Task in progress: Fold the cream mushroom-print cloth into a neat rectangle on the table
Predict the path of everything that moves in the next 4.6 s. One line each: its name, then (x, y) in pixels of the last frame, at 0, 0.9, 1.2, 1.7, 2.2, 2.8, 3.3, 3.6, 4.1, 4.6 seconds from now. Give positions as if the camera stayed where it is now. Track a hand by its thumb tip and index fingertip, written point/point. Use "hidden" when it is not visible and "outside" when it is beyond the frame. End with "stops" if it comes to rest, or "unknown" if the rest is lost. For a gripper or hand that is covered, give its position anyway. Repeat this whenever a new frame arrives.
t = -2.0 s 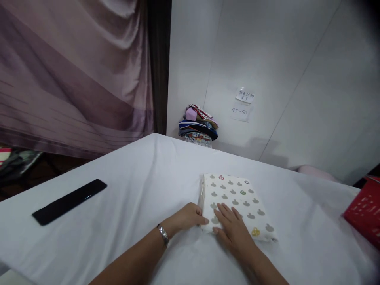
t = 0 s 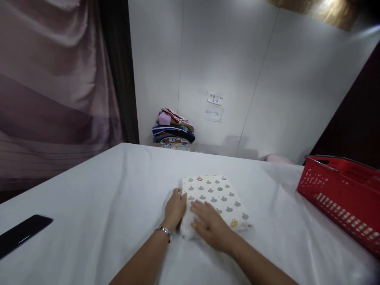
left hand: (184, 194)/(180, 192) (183, 194)/(180, 191) (185, 197)/(181, 183) (200, 216)/(193, 198) (200, 217)/(193, 200) (198, 187)/(190, 179) (198, 187)/(190, 179) (198, 187)/(190, 179) (206, 209)/(197, 194) (201, 215)/(197, 201)
right hand: (194, 226)/(189, 207) (178, 186)/(180, 185) (179, 187)/(179, 185) (186, 181)/(185, 178) (199, 184)/(202, 176) (209, 181)/(213, 174) (216, 184)/(218, 177) (218, 191)/(220, 182) (221, 220)/(221, 202) (242, 211)/(241, 204)

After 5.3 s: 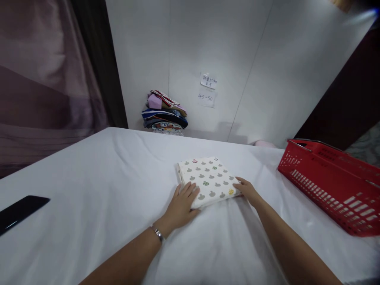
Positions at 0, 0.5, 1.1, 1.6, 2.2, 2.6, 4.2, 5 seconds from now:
cream mushroom-print cloth: (208, 180) (214, 181) (213, 179) (214, 178) (217, 183) (218, 185) (219, 183) (222, 181)
left hand: (199, 210)/(201, 190) (204, 208)/(211, 198) (181, 185)/(190, 177) (188, 170)/(187, 170) (199, 192)/(193, 191) (198, 192)/(194, 190) (198, 190)/(193, 184) (202, 201)/(205, 200)
right hand: (234, 183)/(234, 178) (239, 177)/(240, 174) (203, 213)/(199, 196) (211, 209)/(202, 196) (225, 200)/(219, 188) (197, 170)/(199, 163) unknown

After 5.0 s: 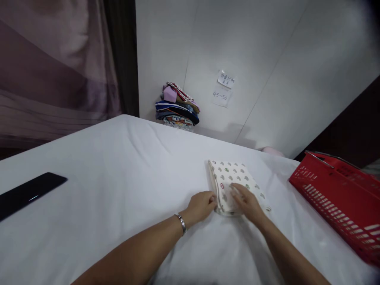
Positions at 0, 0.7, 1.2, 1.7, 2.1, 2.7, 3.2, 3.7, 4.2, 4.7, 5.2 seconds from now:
left hand: (214, 203)/(217, 202) (215, 206)/(221, 209) (215, 204)/(219, 209) (218, 206)/(222, 208) (211, 193)/(214, 195) (209, 165)/(211, 157) (209, 162)/(214, 161) (211, 163)/(216, 159) (233, 189)/(234, 183) (245, 199)/(243, 190) (247, 203)/(243, 191)
right hand: (235, 192)/(232, 184) (220, 211)/(221, 197) (227, 206)/(224, 198) (226, 208)/(224, 198) (225, 214)/(219, 201) (224, 216)/(217, 201) (224, 216)/(217, 202) (221, 215)/(216, 201) (257, 218)/(250, 207) (266, 208)/(265, 198) (269, 210)/(264, 202)

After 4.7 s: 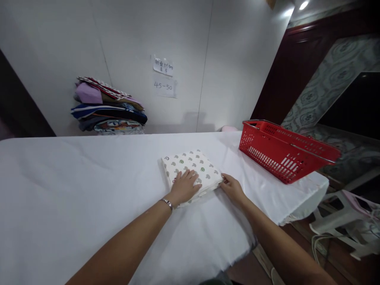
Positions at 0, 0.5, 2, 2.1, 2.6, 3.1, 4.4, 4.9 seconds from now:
left hand: (201, 185)/(199, 176) (202, 187)/(200, 177) (204, 184)/(204, 192) (204, 184)/(203, 192) (203, 182)/(202, 189) (209, 184)/(215, 183) (216, 184)/(218, 185) (211, 186)/(214, 187)

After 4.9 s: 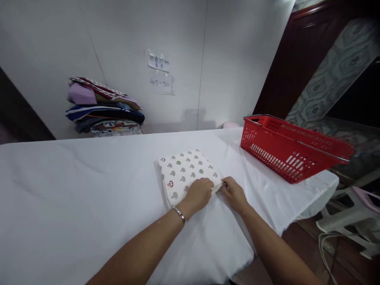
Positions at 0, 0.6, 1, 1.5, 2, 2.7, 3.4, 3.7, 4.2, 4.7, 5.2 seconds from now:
cream mushroom-print cloth: (189, 173) (189, 175) (188, 174) (188, 177) (188, 178) (189, 178) (188, 179) (162, 194) (161, 196) (165, 194) (167, 193)
left hand: (210, 190)/(212, 190) (205, 191)/(204, 194) (203, 196)/(202, 196) (191, 201)/(191, 203) (186, 202)/(188, 189) (170, 188)/(162, 178) (167, 185)/(157, 183) (132, 202)/(122, 195) (151, 190)/(145, 177) (152, 192)/(146, 180) (153, 193)/(146, 180)
right hand: (224, 187)/(221, 183) (223, 187)/(219, 180) (223, 187)/(220, 184) (223, 188)/(219, 182) (200, 176)/(200, 167) (208, 172)/(212, 164) (201, 173)/(204, 174) (183, 187)/(185, 182) (162, 180)/(167, 164) (162, 174)/(169, 162) (155, 173)/(160, 163)

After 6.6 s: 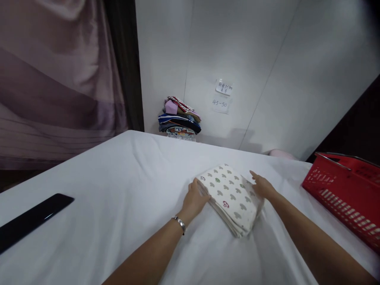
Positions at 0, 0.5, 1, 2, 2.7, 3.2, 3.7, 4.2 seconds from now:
cream mushroom-print cloth: (230, 196) (231, 196) (233, 194) (230, 195) (237, 201) (232, 200) (231, 200) (233, 203)
left hand: (208, 195)/(196, 179) (198, 190)/(198, 176) (196, 193)/(205, 180) (194, 190)/(197, 179) (219, 221)/(217, 215) (226, 194)/(222, 181) (230, 182)/(225, 171) (230, 182)/(222, 171)
right hand: (248, 183)/(248, 171) (219, 202)/(216, 190) (219, 216)/(216, 197) (237, 232)/(226, 210) (278, 242)/(261, 225) (235, 187)/(239, 177) (235, 186)/(239, 178) (239, 185)/(240, 178)

